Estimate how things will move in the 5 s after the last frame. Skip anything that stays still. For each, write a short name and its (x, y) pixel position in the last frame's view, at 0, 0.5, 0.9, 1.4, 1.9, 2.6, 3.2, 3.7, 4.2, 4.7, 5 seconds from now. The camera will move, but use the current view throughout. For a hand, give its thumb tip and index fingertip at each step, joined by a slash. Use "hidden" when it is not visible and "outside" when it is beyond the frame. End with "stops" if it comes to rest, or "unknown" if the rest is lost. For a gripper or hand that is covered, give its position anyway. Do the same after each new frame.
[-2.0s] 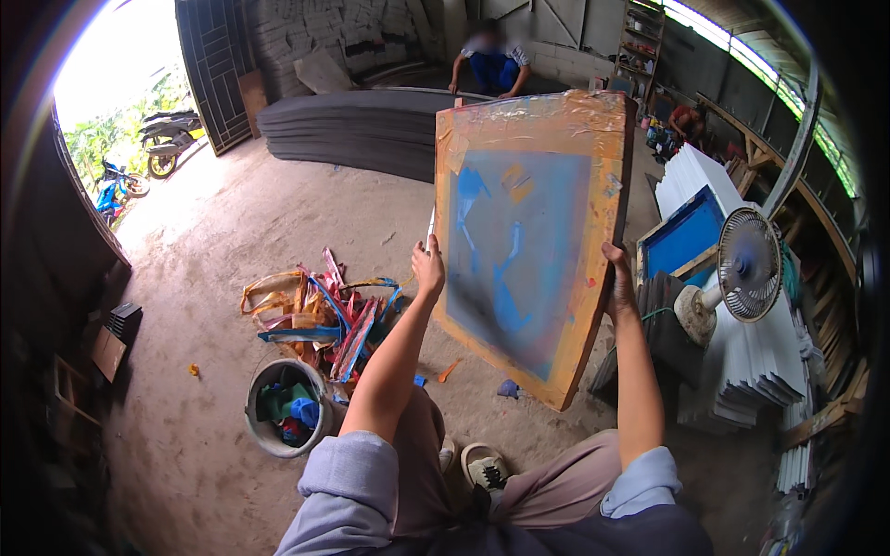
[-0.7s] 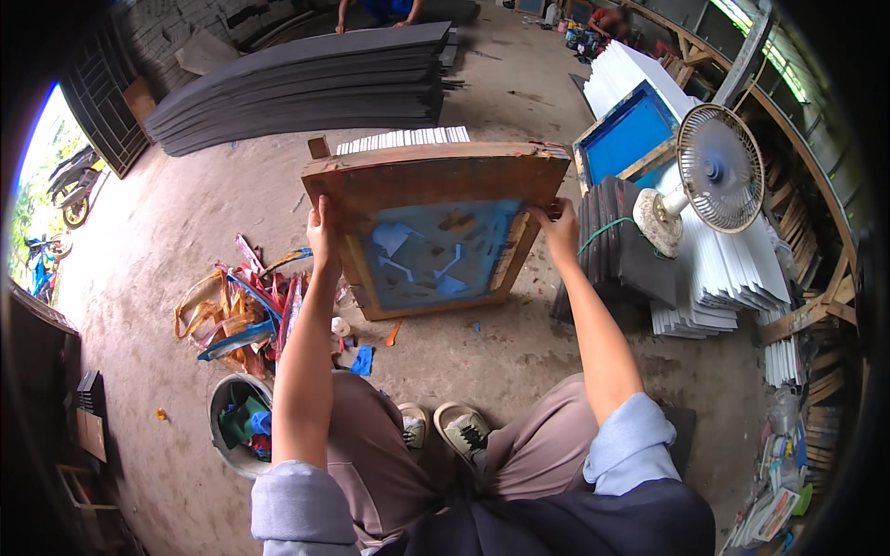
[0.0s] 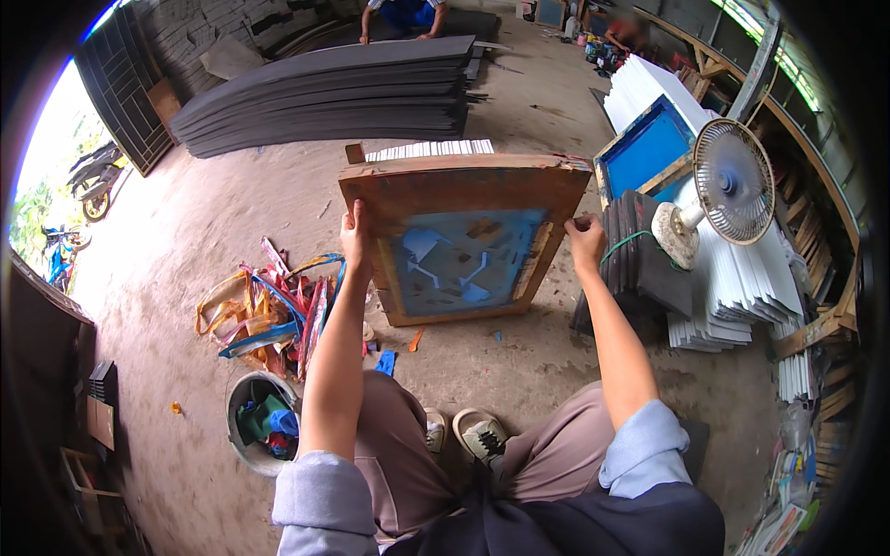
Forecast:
wooden screen printing frame with blue-gray mesh: (464, 247) (460, 249) (464, 247) (467, 245) (458, 234) (457, 267) stops
left hand: (354, 199)/(366, 205) (356, 200)/(367, 204) (357, 198)/(368, 204) (361, 209)/(367, 216) (383, 241)/(381, 249) (393, 269)/(386, 278) (403, 330)/(397, 328) (393, 344)/(386, 343) (342, 354)/(333, 354) (340, 353)/(336, 352) (407, 341)/(406, 335)
right hand: (566, 219)/(575, 222) (576, 219)/(574, 220) (570, 219)/(572, 222) (575, 235)/(569, 234) (554, 238)/(544, 241) (538, 240)/(533, 239) (400, 291)/(397, 280) (397, 291)/(395, 283) (369, 333)/(367, 325) (378, 325)/(368, 328) (481, 291)/(481, 290)

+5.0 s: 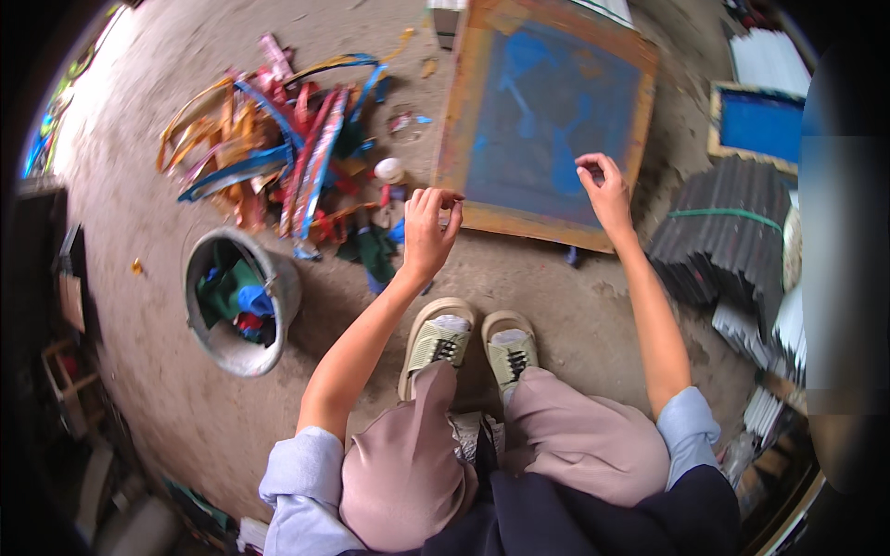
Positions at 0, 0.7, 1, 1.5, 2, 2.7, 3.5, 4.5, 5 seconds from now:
purple-blue cloth scrap: (573, 256) (566, 258) (576, 244) (445, 241) (446, 242) (386, 254) (290, 220) hidden hidden
small blue cloth scrap: (419, 282) (419, 282) (419, 282) (419, 282) (419, 282) (388, 249) (338, 194) hidden hidden
dark green cloth scrap: (370, 250) (370, 250) (370, 250) (370, 250) (370, 250) (368, 239) (326, 216) (236, 175) (236, 175)
left hand: (457, 206)/(458, 198) (528, 241)/(554, 214) (536, 239)/(548, 205) (408, 262)/(398, 246) (429, 271)/(427, 245) (389, 256)/(375, 235) (304, 219)/(289, 213) (237, 317)/(227, 311) (208, 284)/(210, 276)
right hand: (576, 170)/(576, 169) (563, 261)/(571, 261) (574, 252)/(580, 250) (445, 239)/(441, 235) (465, 209)/(459, 206) (434, 281)/(421, 278) (360, 183)/(353, 170) (258, 270)/(247, 258) (232, 244)/(235, 224)

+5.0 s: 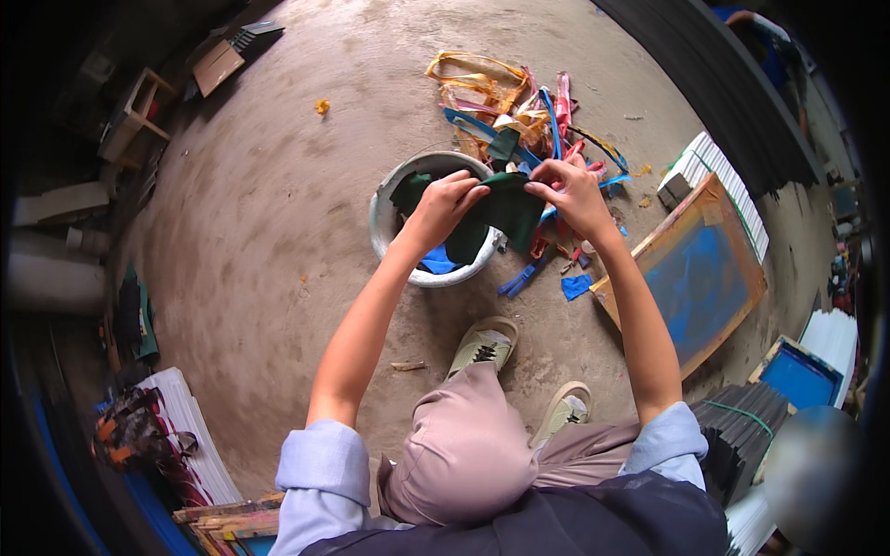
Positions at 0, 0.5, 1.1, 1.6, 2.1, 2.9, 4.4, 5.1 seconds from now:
large dark green cloth: (501, 211) (471, 224) (598, 216) (690, 231) (655, 275) (599, 247) (580, 242) (624, 270)
blue utility knife: (521, 279) (521, 279) (624, 251) (747, 311) (728, 283) (677, 269) (627, 245) hidden
left hand: (484, 191)/(480, 188) (452, 206)/(466, 203) (599, 199)/(594, 185) (684, 209)/(662, 178) (677, 269)/(684, 217) (620, 221)/(641, 204) (597, 221)/(624, 202) (637, 262)/(675, 236)
right hand: (526, 191)/(532, 182) (518, 270)/(552, 256) (632, 215)/(622, 231) (721, 239)/(730, 259) (679, 240)/(691, 238) (653, 266)/(661, 257) (615, 248)/(621, 243) (610, 276)/(610, 272)

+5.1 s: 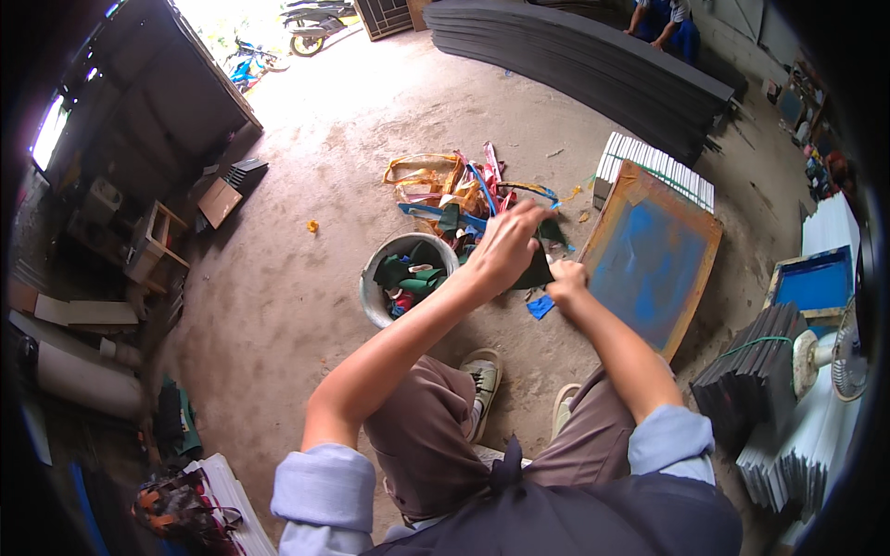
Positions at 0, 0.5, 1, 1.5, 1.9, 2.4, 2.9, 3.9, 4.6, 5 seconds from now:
wooden screen printing frame with blue-gray mesh: (649, 261) (649, 261) (649, 261) (649, 261) (649, 261) (649, 261) (641, 266) (631, 268) stops
large dark green cloth: (526, 257) (409, 230) (410, 276) stops
small green cloth piece: hidden hidden hidden (541, 280) (617, 278) (677, 315) (684, 313) (607, 280) (607, 276) (613, 281)
small white plastic bottle: (542, 264) (542, 264) (542, 264) (542, 264) (542, 264) (542, 264) (542, 264) (538, 275) (588, 265) (601, 269)
left hand: (526, 245)/(545, 214) (403, 233)/(402, 208) (466, 279)/(461, 273) (535, 277)/(540, 259) (541, 278)/(546, 265) (569, 280)/(568, 264) (586, 243)/(577, 234) (543, 284)/(541, 260) (590, 277)/(583, 264) (598, 281)/(592, 267)
right hand: (553, 281)/(554, 279) (536, 284)/(546, 269) (508, 305)/(519, 300) (543, 272)/(542, 270) (611, 271)/(615, 272) (679, 310)/(682, 316) (688, 308)/(688, 307) (617, 271)/(614, 269) (611, 272)/(610, 272) (617, 278)/(616, 278)

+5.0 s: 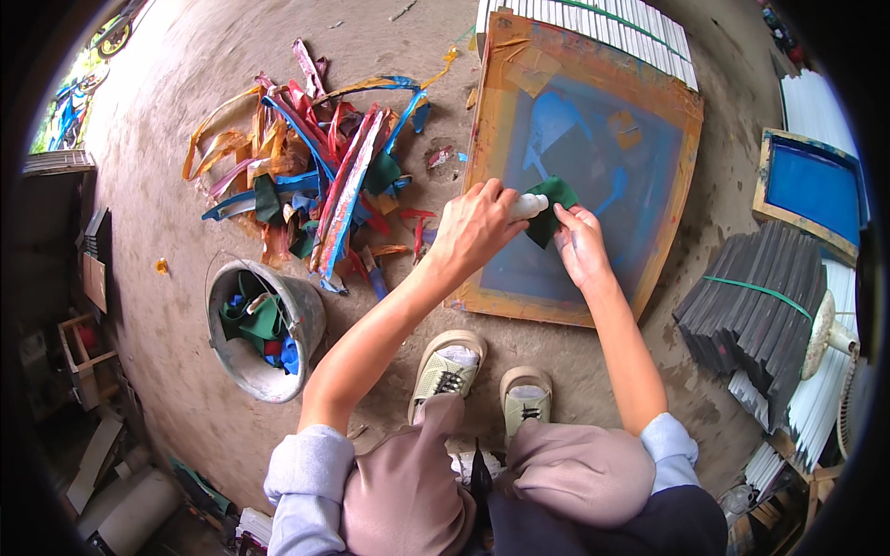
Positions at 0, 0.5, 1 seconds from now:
small green cloth piece: (549, 208) (550, 206) (580, 169)
small white plastic bottle: (524, 207) (518, 204) (421, 198)
left hand: (522, 227)/(508, 204) (515, 226)/(505, 197) (435, 205)/(423, 184)
right hand: (555, 202)/(553, 200) (555, 200)/(555, 201) (593, 160)/(592, 161)

